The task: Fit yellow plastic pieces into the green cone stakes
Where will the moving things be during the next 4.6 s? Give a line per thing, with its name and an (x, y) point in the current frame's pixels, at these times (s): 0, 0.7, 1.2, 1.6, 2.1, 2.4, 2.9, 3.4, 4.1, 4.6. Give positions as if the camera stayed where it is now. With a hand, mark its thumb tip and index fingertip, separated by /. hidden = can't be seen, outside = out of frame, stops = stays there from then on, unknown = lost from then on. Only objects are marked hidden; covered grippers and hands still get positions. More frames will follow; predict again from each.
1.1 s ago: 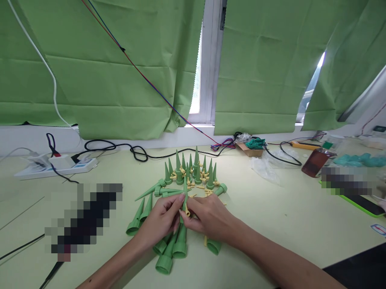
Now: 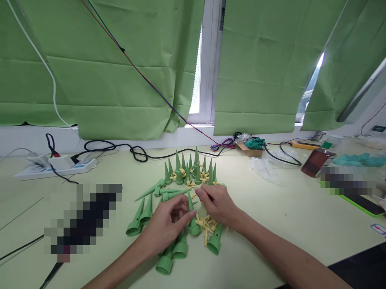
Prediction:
green cone stake: (192, 217) (190, 225) stops
small yellow plastic screw: hidden hidden hidden hidden (202, 196) (201, 198) (201, 200) (197, 200) (189, 202) (190, 203)
left hand: (196, 212)/(187, 214) (194, 211)/(195, 215) (194, 214)/(196, 222) (187, 203)/(189, 205) (182, 201)/(184, 203) (183, 202)/(184, 204) (183, 202)/(185, 204) (184, 203)/(186, 205) (186, 205)/(191, 204) (186, 205)/(189, 208)
right hand: (198, 190)/(209, 202) (196, 190)/(208, 202) (194, 192)/(206, 204) (198, 192)/(204, 199) (202, 198)/(203, 199) (201, 202)/(202, 199) (202, 203)/(202, 202) (202, 199)/(205, 203) (191, 204)/(188, 207) (190, 208)/(188, 207)

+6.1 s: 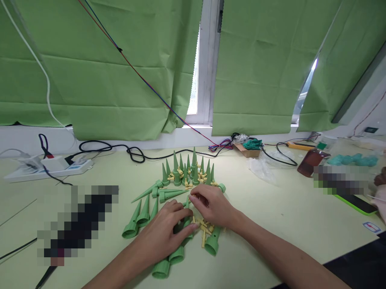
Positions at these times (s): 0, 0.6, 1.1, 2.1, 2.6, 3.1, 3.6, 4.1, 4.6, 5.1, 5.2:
green cone stake: (188, 221) (182, 219) (179, 216) (173, 213) (173, 213) (173, 213) (173, 213) (173, 212) (176, 210) stops
yellow plastic valve body: (195, 222) (190, 219) (189, 213) (186, 203) stops
left hand: (196, 224)/(193, 222) (193, 221)/(191, 219) (189, 214)/(189, 218) (183, 206)/(188, 205) (183, 205)/(189, 201) (183, 206)/(189, 204) (182, 206)/(189, 202) (183, 206)/(189, 200) (184, 207)/(187, 206) stops

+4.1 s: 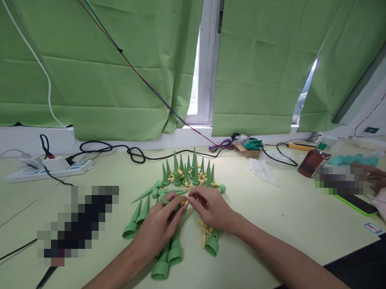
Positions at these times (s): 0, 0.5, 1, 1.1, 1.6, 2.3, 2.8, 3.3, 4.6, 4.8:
left hand: (183, 206)/(189, 201) (184, 208)/(188, 206) (184, 209)/(187, 207) (184, 208)/(187, 207) (184, 210)/(188, 206) (186, 210)/(188, 205) (186, 210)/(187, 206) (187, 208)/(185, 209) stops
right hand: (191, 199)/(190, 202) (190, 203)/(188, 204) (190, 202)/(187, 203) (190, 202)/(188, 203) (188, 202)/(193, 207) (188, 201)/(200, 209) (187, 201)/(200, 210) (191, 205)/(189, 206) (189, 207)/(188, 206) (189, 207)/(190, 209)

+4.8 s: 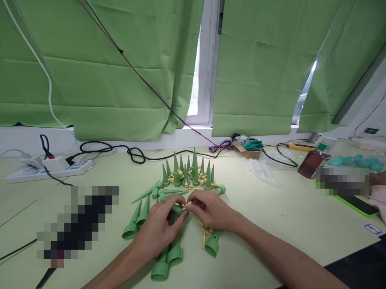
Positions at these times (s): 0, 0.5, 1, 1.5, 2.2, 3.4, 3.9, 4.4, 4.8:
right hand: (189, 208)/(190, 209) (186, 207)/(198, 214) (189, 211)/(187, 209) (186, 207)/(193, 213) (188, 207)/(186, 205) (189, 205)/(191, 206) (188, 206)/(197, 211) (187, 206)/(192, 208) (189, 207)/(190, 210)

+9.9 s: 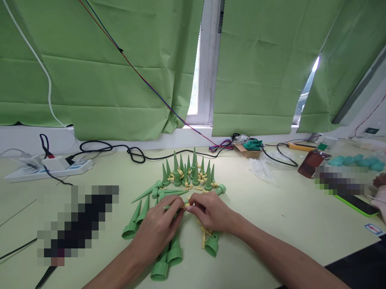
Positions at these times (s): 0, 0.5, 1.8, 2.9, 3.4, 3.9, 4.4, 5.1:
green cone stake: (176, 212) (176, 212) (175, 212) (177, 215) (178, 215) (179, 219) (179, 221) (179, 223)
left hand: (181, 209)/(184, 210) (181, 209)/(184, 212) (182, 208)/(186, 205) (181, 212)/(190, 207) (180, 212)/(190, 202) (181, 216)/(194, 195) stops
right hand: (188, 209)/(194, 213) (188, 208)/(195, 213) (187, 210)/(197, 214) (187, 215)/(199, 217) (187, 213)/(199, 218) (184, 213)/(188, 212) (183, 216)/(185, 209) (184, 215)/(183, 215)

